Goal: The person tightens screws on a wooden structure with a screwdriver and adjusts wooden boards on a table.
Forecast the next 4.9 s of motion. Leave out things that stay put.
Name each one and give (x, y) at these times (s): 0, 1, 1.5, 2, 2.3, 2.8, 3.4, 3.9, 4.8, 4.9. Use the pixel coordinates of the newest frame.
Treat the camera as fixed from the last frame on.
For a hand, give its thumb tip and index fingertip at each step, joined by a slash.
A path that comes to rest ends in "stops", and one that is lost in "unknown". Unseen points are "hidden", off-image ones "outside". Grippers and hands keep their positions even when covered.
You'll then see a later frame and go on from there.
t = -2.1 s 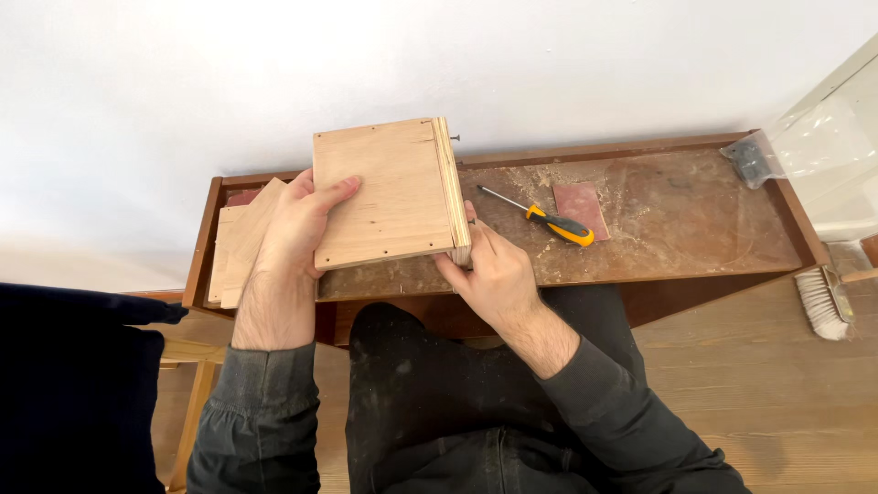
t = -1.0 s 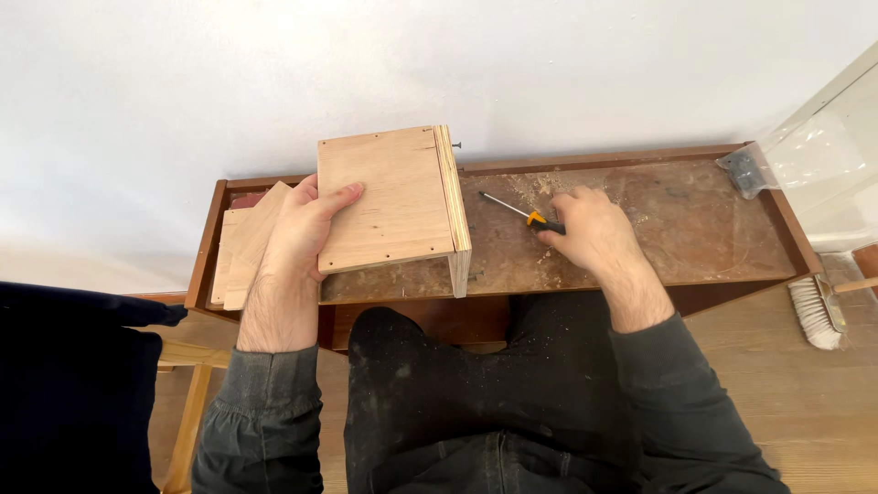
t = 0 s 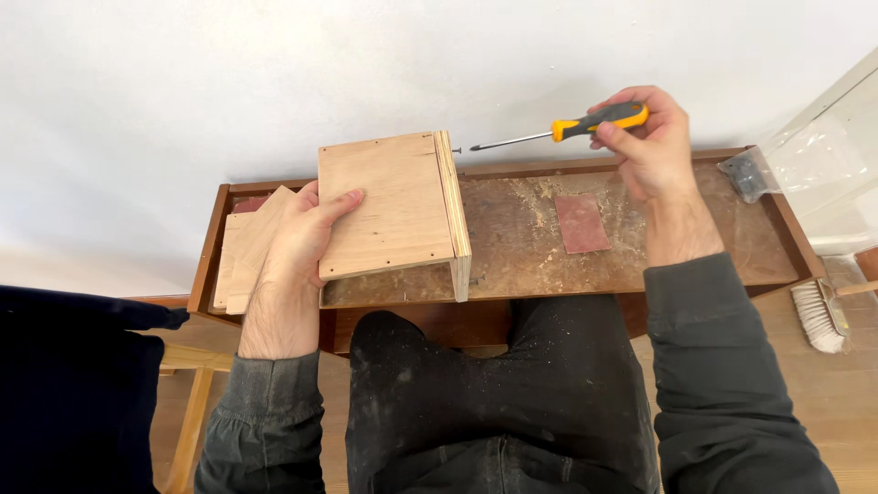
yellow and black screwdriver: (573, 128) (559, 134) (559, 130) (551, 134) stops
right hand: (596, 128)/(611, 103) (583, 127)/(590, 111) (600, 107)/(592, 104) (586, 142)/(586, 115) (595, 115)/(584, 129) (590, 115)/(582, 133) (591, 134)/(589, 113) (601, 111)/(590, 108) (584, 141)/(582, 123) (584, 123)/(581, 128)

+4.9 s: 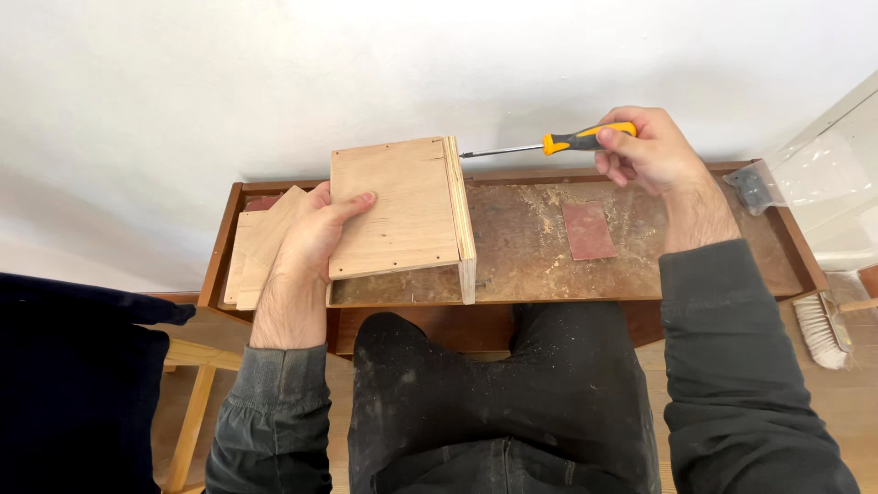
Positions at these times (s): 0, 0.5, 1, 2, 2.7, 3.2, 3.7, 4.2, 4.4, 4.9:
yellow and black screwdriver: (564, 143) (564, 144) (568, 142) (562, 146) (563, 143) (564, 148) (574, 145) (610, 214) (600, 227) (600, 225)
left hand: (372, 198)/(355, 181) (373, 197)/(357, 180) (374, 196)/(359, 179) (373, 199)/(358, 182) (373, 197)/(359, 182) (376, 199)/(360, 181) (378, 194)/(370, 187) stops
right hand: (595, 132)/(591, 137) (596, 153)/(597, 134) (600, 156)/(603, 118) (591, 152)/(589, 135) (584, 163)/(591, 124) (580, 150)/(579, 141) (593, 156)/(595, 136) (628, 228)/(639, 205) (619, 239)/(630, 216) (618, 238)/(626, 216)

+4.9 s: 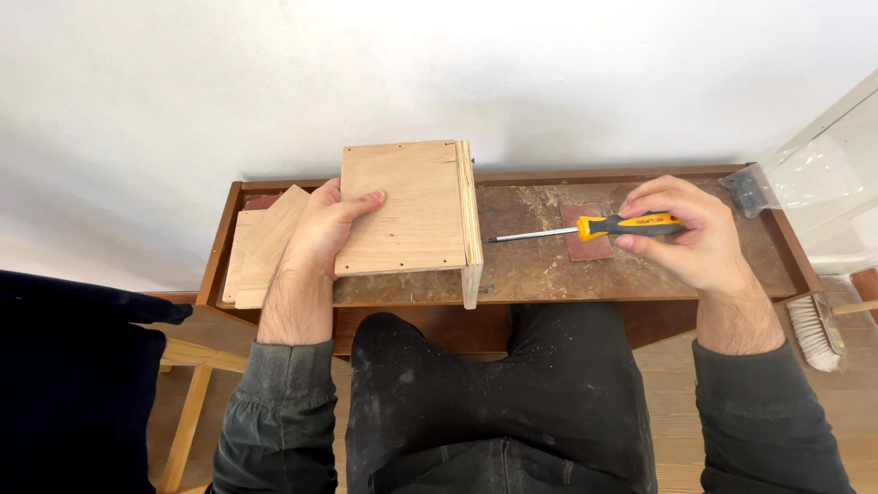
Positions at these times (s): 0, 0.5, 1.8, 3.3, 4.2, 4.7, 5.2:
right hand: (616, 240)/(624, 218) (623, 243)/(625, 206) (641, 249)/(648, 217) (654, 231)/(643, 212) (651, 213)/(655, 249) (645, 234)/(638, 233) (640, 216)/(637, 247)

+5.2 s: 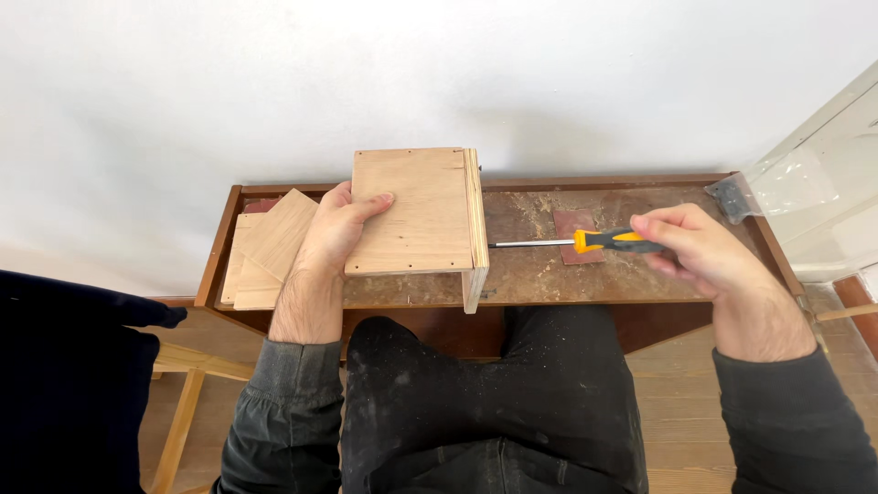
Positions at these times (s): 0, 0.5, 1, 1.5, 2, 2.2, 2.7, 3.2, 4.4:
yellow and black screwdriver: (595, 240) (596, 248) (596, 248) (596, 251) (614, 234) (598, 203) (587, 205) (585, 202) (595, 190)
left hand: (391, 196)/(386, 189) (393, 195)/(387, 188) (394, 195)/(386, 189) (395, 196)/(386, 189) (392, 195)/(390, 187) (391, 192)/(390, 186) (392, 189)/(390, 173) (408, 197)/(381, 182) (418, 201)/(381, 181)
right hand: (631, 221)/(629, 251) (593, 261)/(636, 240) (601, 262)/(625, 257) (600, 256)/(629, 270) (624, 244)/(636, 239) (604, 216)/(620, 200) (594, 211)/(609, 196) (587, 207)/(607, 192) (599, 192)/(610, 210)

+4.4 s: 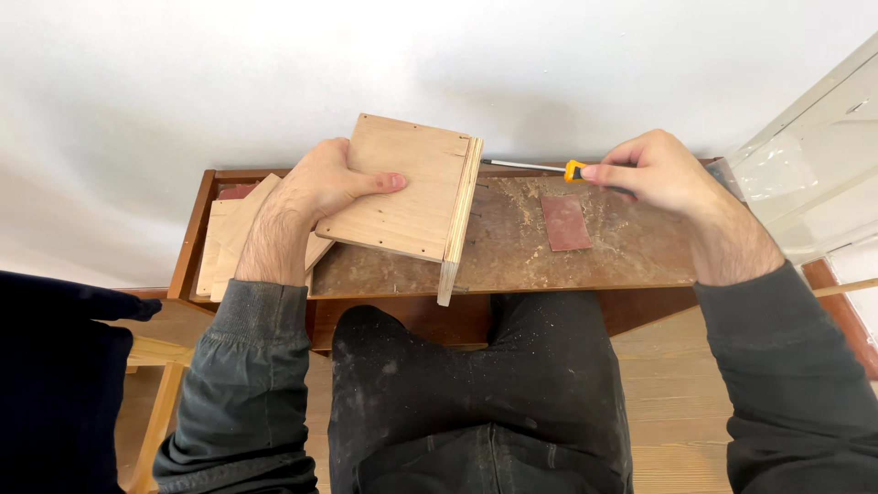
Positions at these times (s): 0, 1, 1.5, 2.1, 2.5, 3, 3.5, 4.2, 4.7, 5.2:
yellow and black screwdriver: (583, 173) (582, 184) (581, 180) (578, 185) (580, 179) (579, 177) (580, 180) (579, 188) (581, 189) (580, 196)
left hand: (403, 184)/(364, 163) (404, 185)/(368, 164) (403, 184)/(364, 163) (405, 189)/(365, 165) (404, 186)/(365, 167) (402, 188)/(363, 166) (403, 189)/(364, 168) (403, 187)/(363, 166) (402, 187)/(362, 163) (398, 177)/(384, 161)
right hand: (588, 175)/(598, 194) (579, 189)/(582, 190) (579, 190)/(590, 172) (579, 189)/(577, 193) (587, 184)/(590, 171) (577, 183)/(584, 173) (581, 191)/(591, 171) (570, 197)/(586, 190) (570, 196)/(583, 197) (566, 204)/(583, 196)

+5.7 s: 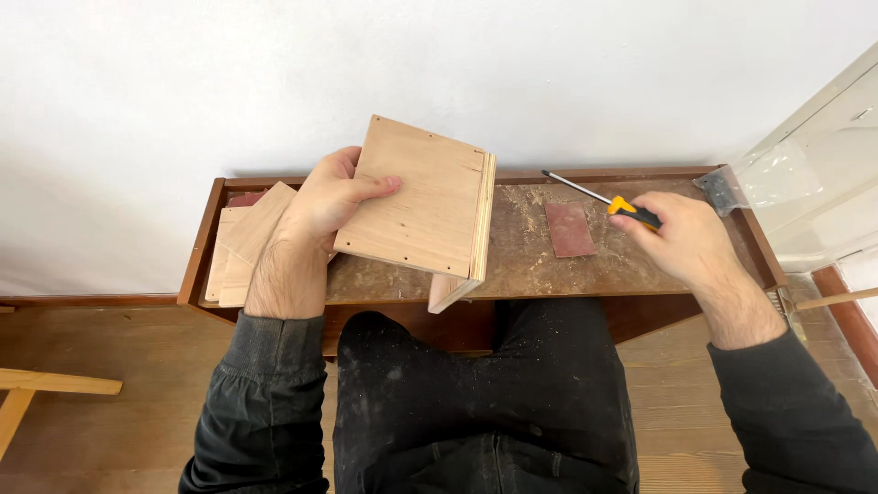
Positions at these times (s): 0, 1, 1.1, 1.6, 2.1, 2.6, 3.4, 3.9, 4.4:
L-shaped plywood assembly: (423, 202) (389, 197) (388, 200) (443, 214) (477, 223) (485, 226) (465, 226) (455, 223) (458, 222)
yellow and black screwdriver: (627, 211) (647, 243) (648, 239) stops
left hand: (398, 180)/(395, 164) (352, 187)/(345, 160) (352, 196)/(340, 160) (410, 247)/(388, 213) (431, 274)/(414, 251) (503, 297)/(470, 213) (466, 296)/(470, 223) (469, 239)/(464, 213) (471, 230)/(475, 217)
right hand: (616, 219)/(632, 212) (639, 249)/(655, 238) (627, 245)/(650, 223) (493, 245)/(530, 148) (508, 252)/(508, 219) (479, 257)/(487, 235) (490, 257)/(493, 230) (668, 266)/(679, 239) (644, 260)/(667, 241)

